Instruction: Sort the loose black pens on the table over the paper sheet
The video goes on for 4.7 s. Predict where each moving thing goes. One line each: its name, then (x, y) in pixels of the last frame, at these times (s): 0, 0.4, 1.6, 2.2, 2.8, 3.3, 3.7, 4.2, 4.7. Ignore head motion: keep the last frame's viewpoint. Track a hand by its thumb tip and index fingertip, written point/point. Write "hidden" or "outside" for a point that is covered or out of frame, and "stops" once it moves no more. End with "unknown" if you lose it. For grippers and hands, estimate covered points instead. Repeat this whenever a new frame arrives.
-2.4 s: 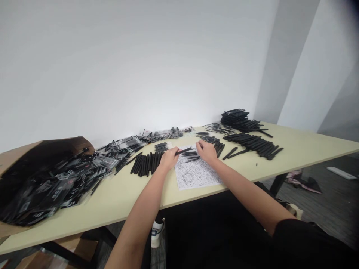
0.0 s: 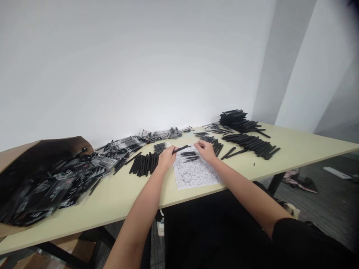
right hand: (195, 144)/(196, 148) (194, 143)/(195, 147) (200, 141)/(200, 145) (197, 146)/(197, 148) (196, 154)/(194, 154) (195, 158)/(193, 158) stops

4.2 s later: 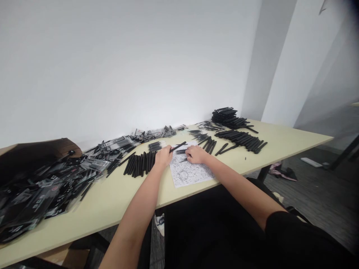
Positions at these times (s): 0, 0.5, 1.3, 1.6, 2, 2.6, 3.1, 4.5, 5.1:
right hand: (188, 157)/(188, 158) (188, 157)/(188, 158) (188, 157)/(187, 156) (188, 157)/(187, 157) (188, 158)/(188, 157) (186, 149)/(184, 146) (196, 146)/(192, 142) (198, 145)/(196, 145) (199, 146)/(195, 145)

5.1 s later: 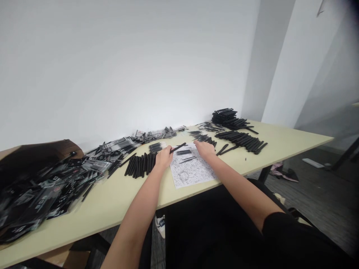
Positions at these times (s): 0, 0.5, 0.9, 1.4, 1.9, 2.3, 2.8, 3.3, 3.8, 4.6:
black pen: (178, 147) (178, 147) (178, 149) (180, 150) (183, 153) (183, 152) (182, 151) (181, 148) (177, 147) (182, 150)
thin pen refill: (190, 144) (191, 143) (182, 145) stops
left hand: (172, 151)/(172, 151) (172, 151)/(172, 151) (174, 153)/(175, 152) (176, 154)/(177, 153) (177, 155)/(179, 155) (177, 154)/(179, 153) (176, 153)/(177, 153) (177, 152)/(178, 152) (177, 150)/(177, 152) (179, 153)/(180, 154)
right hand: (199, 147)/(195, 146) (197, 145)/(196, 144) (186, 149)/(185, 148) (184, 152)/(184, 151) (185, 154)/(185, 152) (184, 153)/(186, 152) (188, 152)/(186, 150) (184, 150)/(187, 139) (186, 148)/(192, 136) (182, 154)/(181, 149)

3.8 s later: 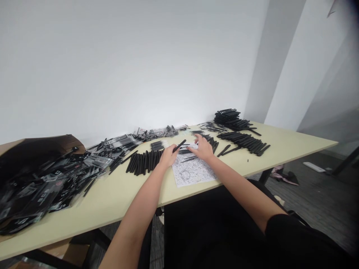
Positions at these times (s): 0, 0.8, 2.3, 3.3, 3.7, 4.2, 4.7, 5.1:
right hand: (189, 147)/(195, 135) (184, 153)/(183, 148) stops

